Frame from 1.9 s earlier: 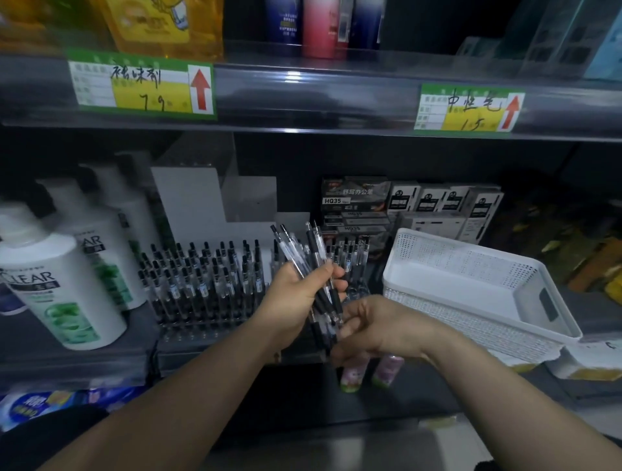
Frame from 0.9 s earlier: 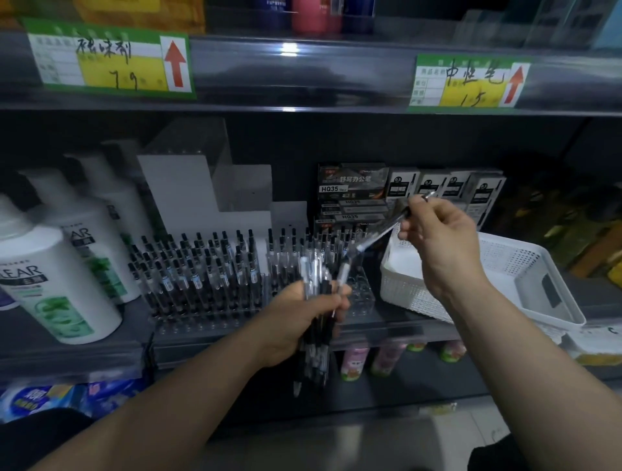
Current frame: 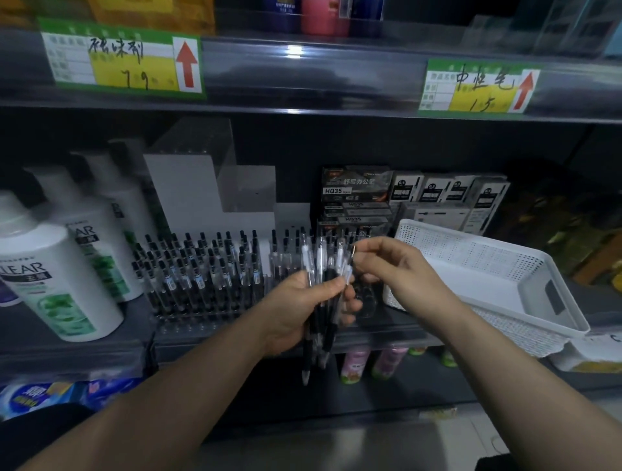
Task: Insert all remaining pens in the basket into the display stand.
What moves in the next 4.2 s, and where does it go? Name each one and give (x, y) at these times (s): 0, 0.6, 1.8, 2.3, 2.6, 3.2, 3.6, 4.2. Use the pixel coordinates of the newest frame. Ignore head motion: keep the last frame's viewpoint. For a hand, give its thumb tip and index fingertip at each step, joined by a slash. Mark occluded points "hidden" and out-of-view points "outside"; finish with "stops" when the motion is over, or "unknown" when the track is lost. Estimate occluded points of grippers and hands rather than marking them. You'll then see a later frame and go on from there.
bunch of black gel pens: (322, 301) (329, 314) (332, 323) (317, 287) (323, 288) (333, 307) (333, 313) (335, 315)
left hand: (348, 281)/(349, 282) (360, 314)/(365, 300) (355, 322)/(357, 319) (342, 266)/(332, 270) (349, 267)/(302, 267) (365, 308)/(373, 302) (364, 312)/(376, 307) (362, 313)/(356, 312)
right hand: (352, 259)/(350, 254) (347, 287)/(339, 272) (414, 205)/(408, 207) (364, 292)/(367, 284) (352, 294)/(359, 291) (345, 286)/(352, 287) (345, 285)/(347, 289) (426, 201)/(428, 202)

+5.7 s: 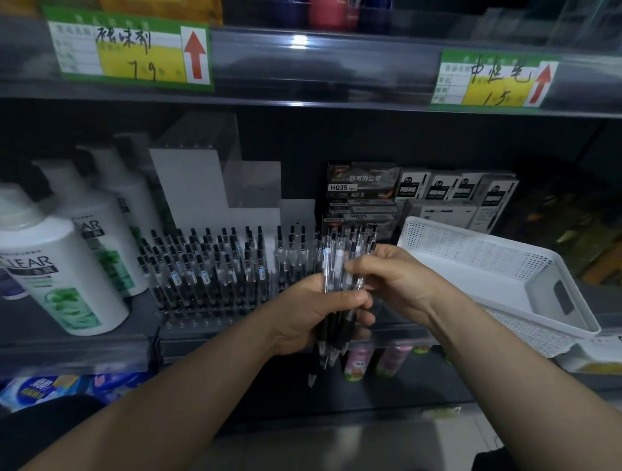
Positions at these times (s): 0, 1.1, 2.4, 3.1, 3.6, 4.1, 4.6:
bunch of black gel pens: (339, 301) (329, 301) (351, 293) (349, 283) (376, 256) (368, 267) (349, 275)
left hand: (368, 299)/(374, 296) (355, 291)/(356, 294) (375, 296)/(383, 302) (370, 294)/(380, 289) (339, 255)/(360, 289) (363, 273)/(385, 303) (370, 286)/(380, 293)
right hand: (338, 273)/(335, 275) (420, 203)/(427, 198) (338, 264)/(313, 269) (334, 255)/(323, 263) (366, 226)/(356, 229) (351, 245)/(342, 236) (342, 244)/(321, 249)

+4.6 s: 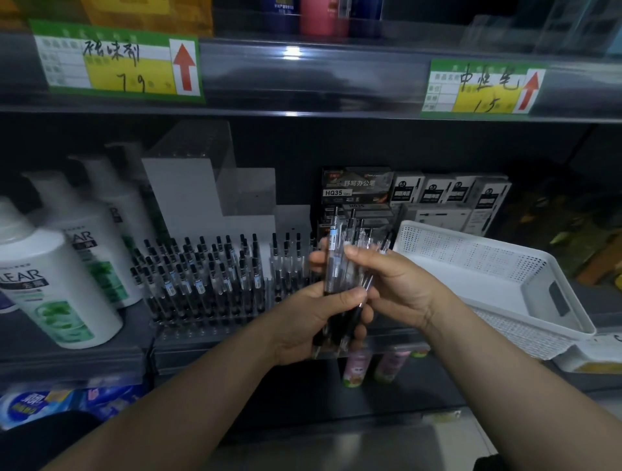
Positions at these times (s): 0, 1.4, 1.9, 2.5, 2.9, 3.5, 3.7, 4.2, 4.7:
bunch of black gel pens: (345, 282) (348, 301) (361, 314) (332, 294) (295, 272) (293, 270) (291, 272) (305, 280) (305, 271)
black gel pen: hidden hidden hidden hidden (399, 234) (364, 262) (361, 264) (359, 259) hidden
left hand: (366, 293)/(376, 299) (368, 325)/(384, 315) (382, 334)/(402, 327) (353, 300)/(360, 293) (313, 271)/(310, 265) (308, 267)/(313, 268) (306, 268)/(313, 270) (322, 280)/(324, 280) (322, 274)/(328, 272)
right hand: (337, 252)/(317, 256) (356, 224)/(334, 223) (365, 215)/(334, 220) (354, 263)/(359, 264) (400, 226)/(407, 229) (364, 253)/(369, 265) (362, 252)/(367, 266) (363, 241)/(364, 244) (383, 230)/(382, 233)

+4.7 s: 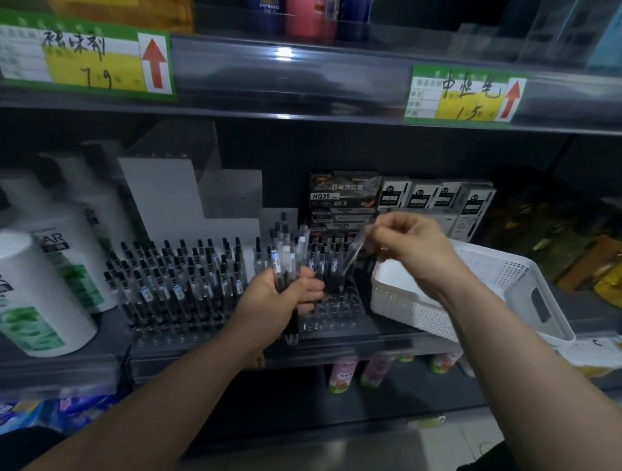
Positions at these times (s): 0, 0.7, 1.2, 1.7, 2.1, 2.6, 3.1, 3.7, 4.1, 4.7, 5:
bunch of black gel pens: (289, 277) (273, 276) (276, 281) (288, 290) (266, 292) (185, 289) (176, 288) (189, 293) (204, 296) (198, 291) (192, 291)
black gel pen: (354, 253) (367, 250) (356, 267) (353, 270) hidden hidden hidden hidden hidden hidden hidden
black gel pen: hidden hidden hidden hidden (307, 278) (284, 268) (260, 278) (258, 279) (258, 278) hidden hidden
left hand: (306, 280)/(312, 277) (290, 272)/(297, 274) (292, 279)/(297, 279) (307, 291)/(306, 290) (289, 287)/(292, 286) (209, 277)/(200, 289) (197, 275)/(209, 284) (211, 287)/(220, 288) (221, 292)/(227, 289) (218, 287)/(231, 285) (209, 284)/(219, 293)
right hand: (368, 236)/(367, 239) (373, 238)/(375, 244) (360, 256)/(362, 267) (348, 241)/(350, 246) (328, 251)/(327, 254) (297, 251)/(294, 252) (266, 267)/(267, 262) (263, 264)/(264, 260) (268, 264)/(265, 257) (291, 238)/(291, 246) (290, 247)/(289, 252)

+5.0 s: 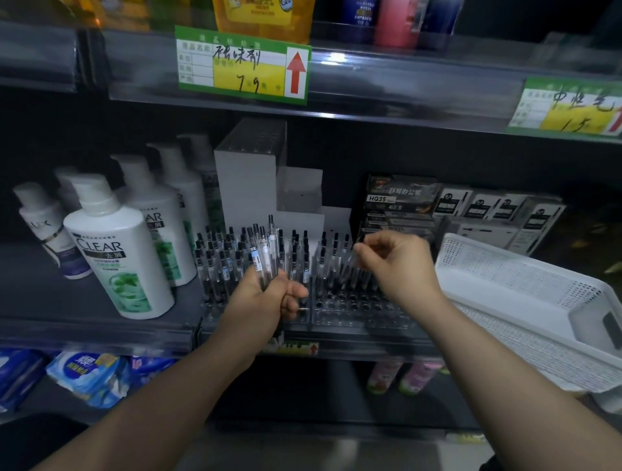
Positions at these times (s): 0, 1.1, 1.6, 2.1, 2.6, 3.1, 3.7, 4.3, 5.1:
bunch of black gel pens: (268, 275) (298, 293) (289, 288) (283, 279) (290, 290) (315, 299) (294, 277) (290, 274) (329, 293)
black gel pen: hidden (317, 268) (370, 257) (350, 269) (347, 277) hidden hidden hidden hidden
black gel pen: hidden hidden hidden hidden (305, 276) (337, 286) (387, 254) (360, 274) hidden
left hand: (284, 270)/(290, 279) (311, 287)/(322, 289) (307, 279)/(317, 277) (297, 281)/(300, 289) (312, 282)/(321, 284) (342, 293)/(347, 299) (310, 267)/(319, 288) (308, 266)/(316, 276) (349, 288)/(360, 286)
right hand: (358, 244)/(356, 248) (342, 245)/(341, 253) (381, 231)/(376, 233) (356, 252)/(355, 259) (352, 261)/(354, 258) (343, 261)/(347, 268) (411, 232)/(415, 243) (360, 257)/(368, 269) (356, 255)/(352, 252)

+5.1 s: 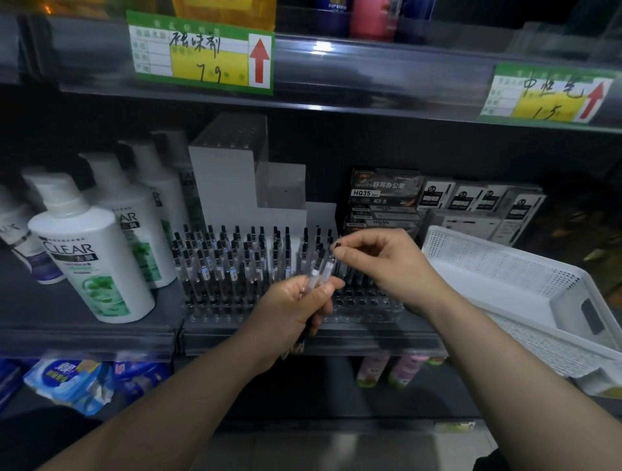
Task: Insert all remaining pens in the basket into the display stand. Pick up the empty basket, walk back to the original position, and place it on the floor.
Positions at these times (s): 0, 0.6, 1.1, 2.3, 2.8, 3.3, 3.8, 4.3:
bunch of black gel pens: (310, 289) (289, 269) (300, 267) hidden hidden hidden hidden hidden
black gel pen: (324, 279) (372, 255) (357, 267) hidden hidden hidden hidden hidden
black gel pen: hidden hidden hidden (395, 257) (369, 272) (369, 273) hidden hidden
left hand: (330, 284)/(342, 282) (307, 262)/(313, 284) (298, 268)/(314, 277) (336, 263)/(336, 231) (325, 257)/(323, 221) (326, 260)/(323, 224) (451, 233)/(442, 205) (462, 214)/(443, 226)
right hand: (336, 250)/(333, 247) (387, 226)/(385, 233) (360, 248)/(361, 255) (399, 237)/(403, 244) (367, 259)/(378, 271) (368, 268)/(373, 259) (534, 267)/(541, 240) outside/(612, 300)

